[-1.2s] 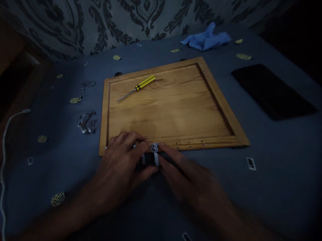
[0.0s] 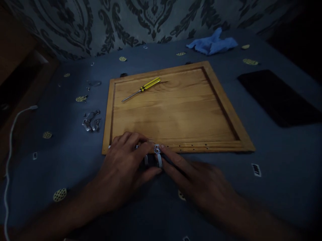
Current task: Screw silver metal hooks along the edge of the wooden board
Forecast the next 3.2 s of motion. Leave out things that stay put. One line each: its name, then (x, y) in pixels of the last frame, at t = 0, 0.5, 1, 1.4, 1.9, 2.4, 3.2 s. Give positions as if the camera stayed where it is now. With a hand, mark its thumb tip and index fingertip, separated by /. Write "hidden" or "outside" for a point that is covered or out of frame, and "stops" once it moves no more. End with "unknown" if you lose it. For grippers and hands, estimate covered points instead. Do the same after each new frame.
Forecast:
silver metal hook rail: (152, 155) (151, 154) (149, 153) (150, 153) (150, 153) (150, 153) (139, 151)
left hand: (156, 164)/(155, 150) (156, 165)/(156, 150) (154, 167)/(153, 152) (158, 166)/(155, 150) (157, 164)/(156, 150) (156, 163)/(156, 149) (119, 128)/(120, 121)

